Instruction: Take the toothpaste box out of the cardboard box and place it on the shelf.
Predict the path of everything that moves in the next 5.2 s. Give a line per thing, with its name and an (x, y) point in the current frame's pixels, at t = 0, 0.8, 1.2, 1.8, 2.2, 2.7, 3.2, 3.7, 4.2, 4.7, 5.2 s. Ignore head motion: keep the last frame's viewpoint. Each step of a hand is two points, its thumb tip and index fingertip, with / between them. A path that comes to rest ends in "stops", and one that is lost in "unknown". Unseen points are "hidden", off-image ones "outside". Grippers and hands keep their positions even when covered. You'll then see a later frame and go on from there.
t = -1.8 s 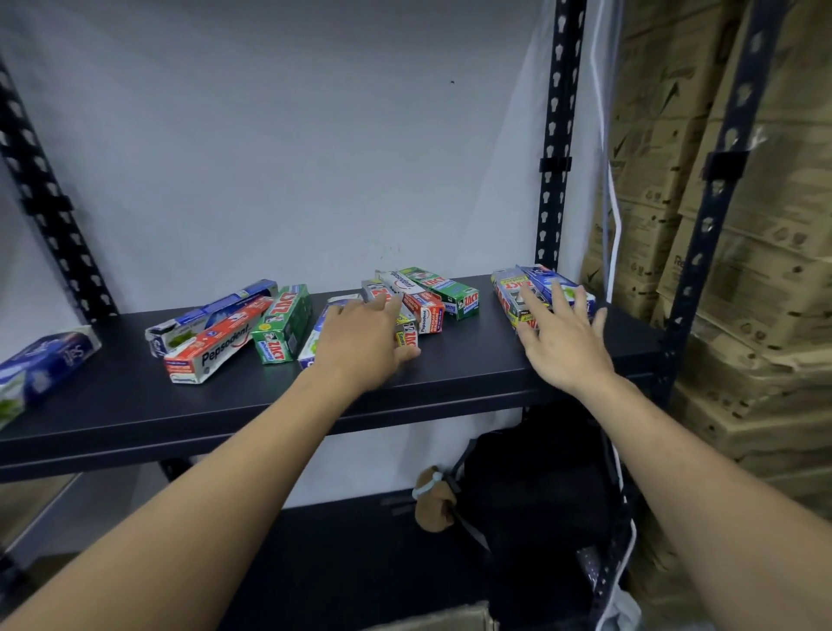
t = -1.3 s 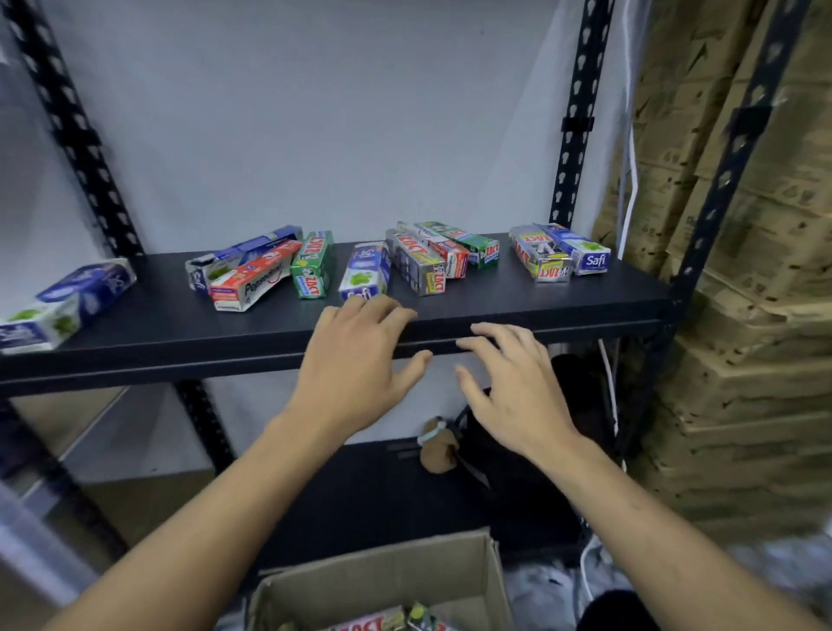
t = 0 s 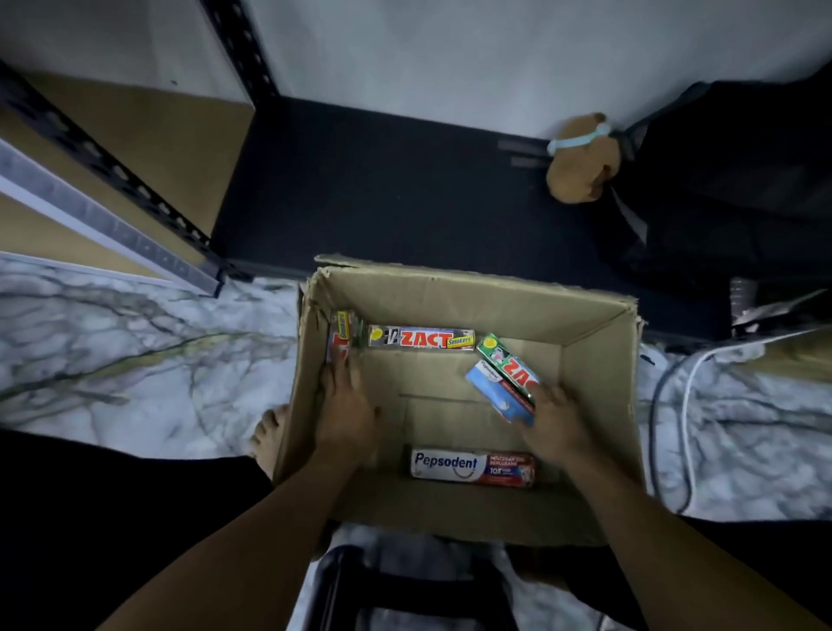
black and silver Zact Smokers toothpaste box: (342, 341) (354, 359) (359, 363) (370, 375) (387, 384) (368, 270) hidden hidden hidden hidden hidden
green Zact Whitening toothpaste box: (512, 368) (496, 390) (492, 390) (480, 394) (476, 399) (601, 307) hidden hidden hidden hidden hidden
left hand: (375, 404)/(350, 347) (364, 414)/(333, 363) (374, 404)/(341, 370) (391, 412)/(356, 381) (402, 416)/(375, 388) (385, 351)/(340, 249) unknown
right hand: (512, 417)/(530, 385) (513, 412)/(523, 396) (512, 423)/(519, 396) (489, 425)/(501, 396) (487, 424)/(490, 394) (649, 344)/(664, 282) unknown

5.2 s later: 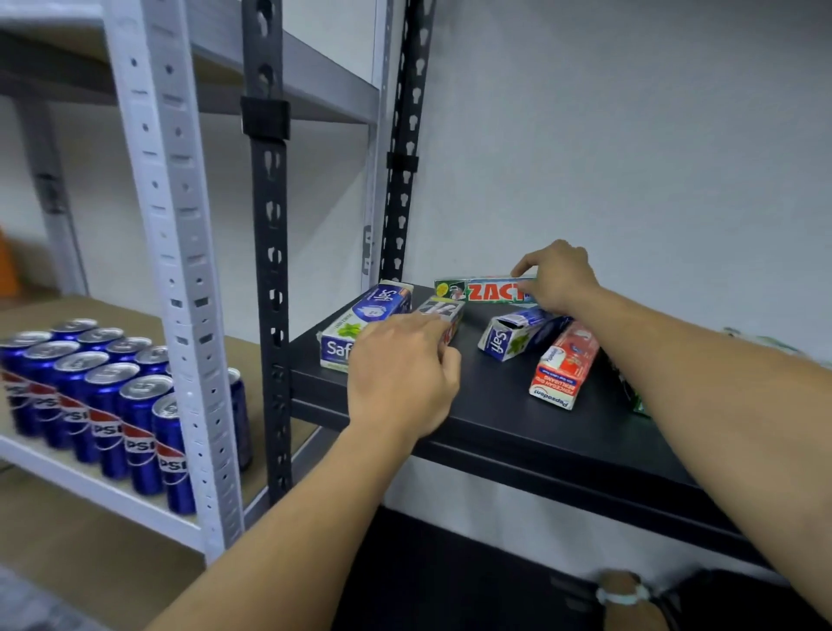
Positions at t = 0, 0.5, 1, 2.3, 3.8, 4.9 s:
black and silver Zact Smokers toothpaste box: (434, 320) (436, 318) (434, 319) (412, 333) stops
green Zact Whitening toothpaste box: (491, 290) (480, 288) (474, 297) hidden hidden hidden
left hand: (444, 341)/(441, 332) (443, 340)/(441, 337) (445, 340)/(443, 328) outside outside outside
right hand: (514, 280)/(515, 274) (520, 296)/(518, 280) (533, 292)/(533, 288) outside outside outside

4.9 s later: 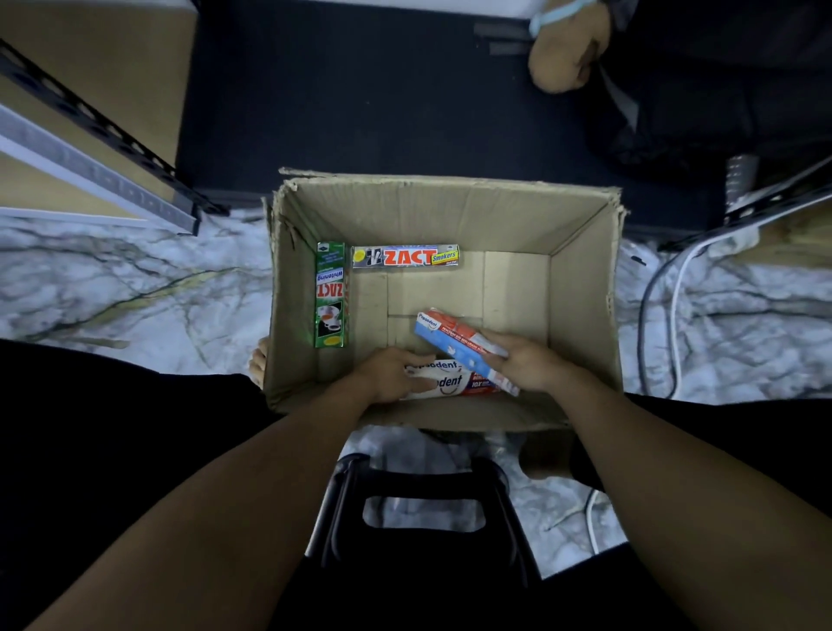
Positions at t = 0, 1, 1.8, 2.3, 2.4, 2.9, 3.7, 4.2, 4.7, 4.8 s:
white and red Pepsodent toothpaste box: (449, 379) (455, 317) hidden hidden hidden hidden hidden hidden hidden hidden
red and light blue Pepsodent toothpaste box: (467, 351) (658, 189) hidden hidden hidden hidden hidden hidden hidden hidden
left hand: (434, 386)/(431, 358) (381, 225)/(405, 166) unknown
right hand: (483, 356)/(481, 331) (775, 220)/(761, 119) unknown

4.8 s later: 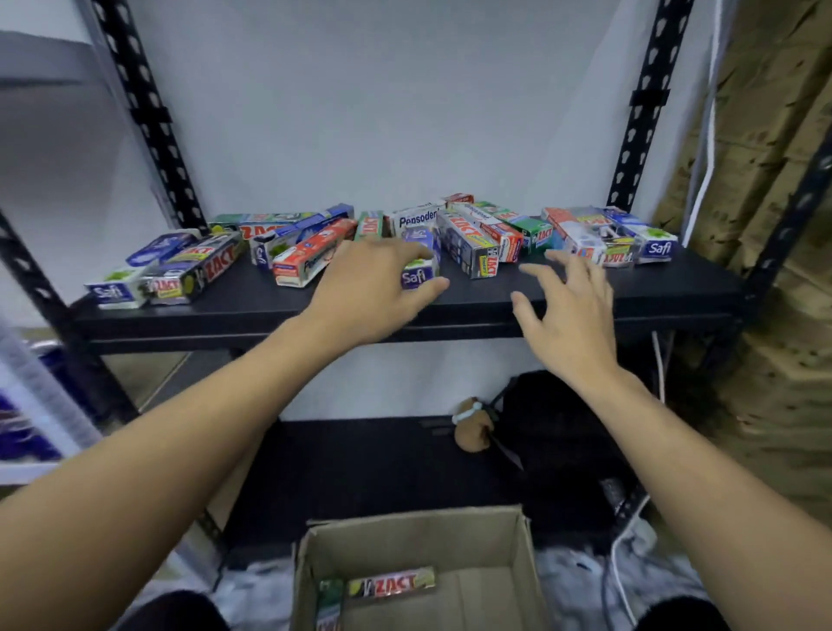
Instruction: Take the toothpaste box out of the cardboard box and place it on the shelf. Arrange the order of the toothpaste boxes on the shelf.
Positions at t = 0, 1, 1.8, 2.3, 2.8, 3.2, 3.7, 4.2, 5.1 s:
green Zact Whitening toothpaste box: (329, 606) (329, 606) (323, 620) (334, 628) outside (364, 619) (326, 540) (245, 345) (230, 268)
black and silver Zact Smokers toothpaste box: (391, 584) (391, 584) (389, 593) (413, 624) (416, 625) (433, 626) (419, 536) (407, 355) (381, 223)
left hand: (444, 278)/(427, 262) (363, 625)/(349, 608) outside outside outside outside (335, 598)/(315, 555) (241, 422)/(203, 352) (231, 286)/(204, 272)
right hand: (519, 294)/(528, 267) (421, 609)/(420, 585) (428, 622)/(417, 580) outside/(449, 626) outside outside (445, 579)/(443, 551) (436, 404)/(436, 355) (368, 217)/(403, 212)

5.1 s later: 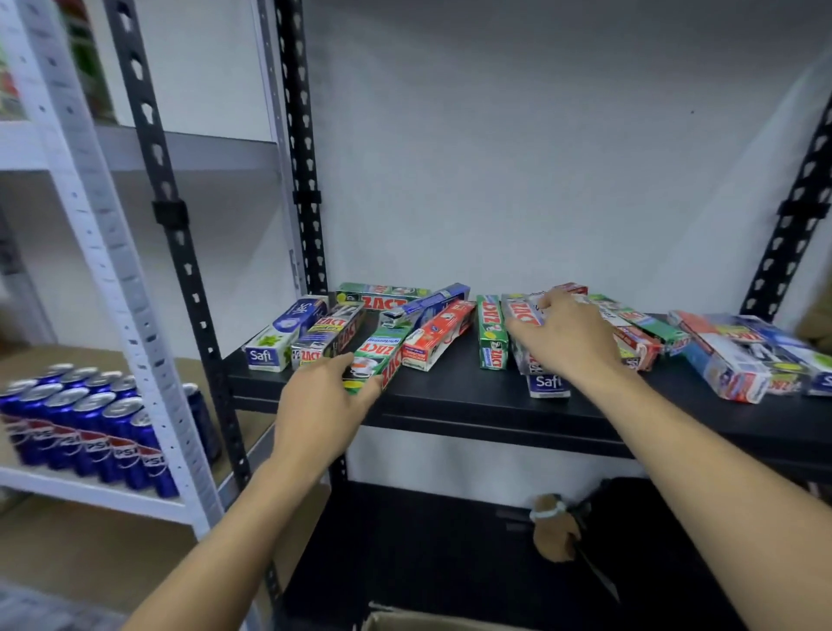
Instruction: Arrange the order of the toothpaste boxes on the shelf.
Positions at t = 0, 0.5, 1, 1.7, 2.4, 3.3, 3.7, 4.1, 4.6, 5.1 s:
green Zact Whitening toothpaste box: (383, 298) (383, 298) (383, 298) (383, 298) (383, 298) (383, 298) (374, 295) (358, 293) (353, 291) (350, 292)
green Zact Whitening toothpaste box: (378, 351) (397, 354) (406, 353) (414, 350) (408, 356) stops
black and silver Zact Smokers toothpaste box: (523, 323) (502, 342) (519, 347) (521, 342) (508, 348) stops
left hand: (379, 370)/(351, 349) (399, 364)/(373, 339) (422, 372)/(389, 338) (429, 371)/(415, 349) (315, 324)/(308, 317) (301, 326)/(312, 315) stops
right hand: (511, 316)/(540, 310) (499, 328)/(516, 346) (518, 342)/(525, 340) (501, 375)/(510, 366) (370, 359)/(372, 331) (406, 289)/(407, 277) (400, 297)/(399, 290) (387, 295)/(391, 284) (376, 290)/(386, 281) (379, 298)/(389, 280)

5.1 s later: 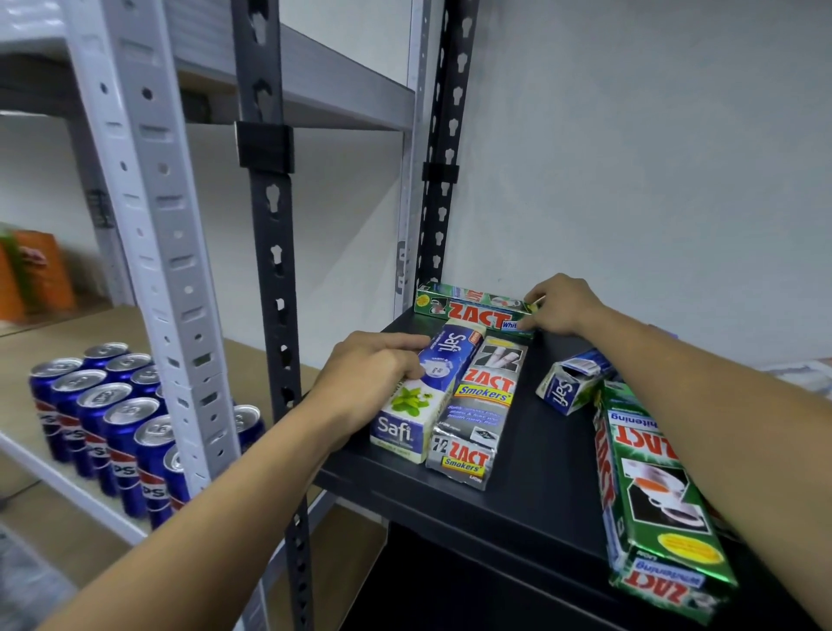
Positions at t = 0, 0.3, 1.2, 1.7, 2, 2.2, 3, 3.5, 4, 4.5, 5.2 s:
black and silver Zact Smokers toothpaste box: (478, 409) (478, 409) (478, 409) (478, 409) (478, 409) (520, 417) (580, 460) stops
green Zact Whitening toothpaste box: (657, 492) (657, 492) (657, 492) (657, 492) (688, 486) (751, 485) (790, 419) (692, 345) (492, 325) (481, 331) (469, 325)
blue and white Safi toothpaste box: (429, 389) (429, 389) (429, 389) (429, 389) (475, 387) (492, 393) (550, 444) (512, 429) stops
left hand: (417, 370)/(435, 343) (418, 370)/(434, 342) (426, 362)/(433, 337) (527, 399)/(484, 368) (534, 413)/(502, 368) (553, 425)/(517, 374) (601, 389)/(556, 361) (436, 381)/(417, 362) stops
right hand: (516, 327)/(529, 302) (515, 326)/(529, 300) (609, 364)/(602, 336) (647, 601)/(664, 503) (691, 559)/(698, 504) (827, 562)/(791, 467) outside (785, 379)/(774, 334) (547, 328)/(545, 297) (539, 347)/(552, 326) (521, 334)/(544, 319)

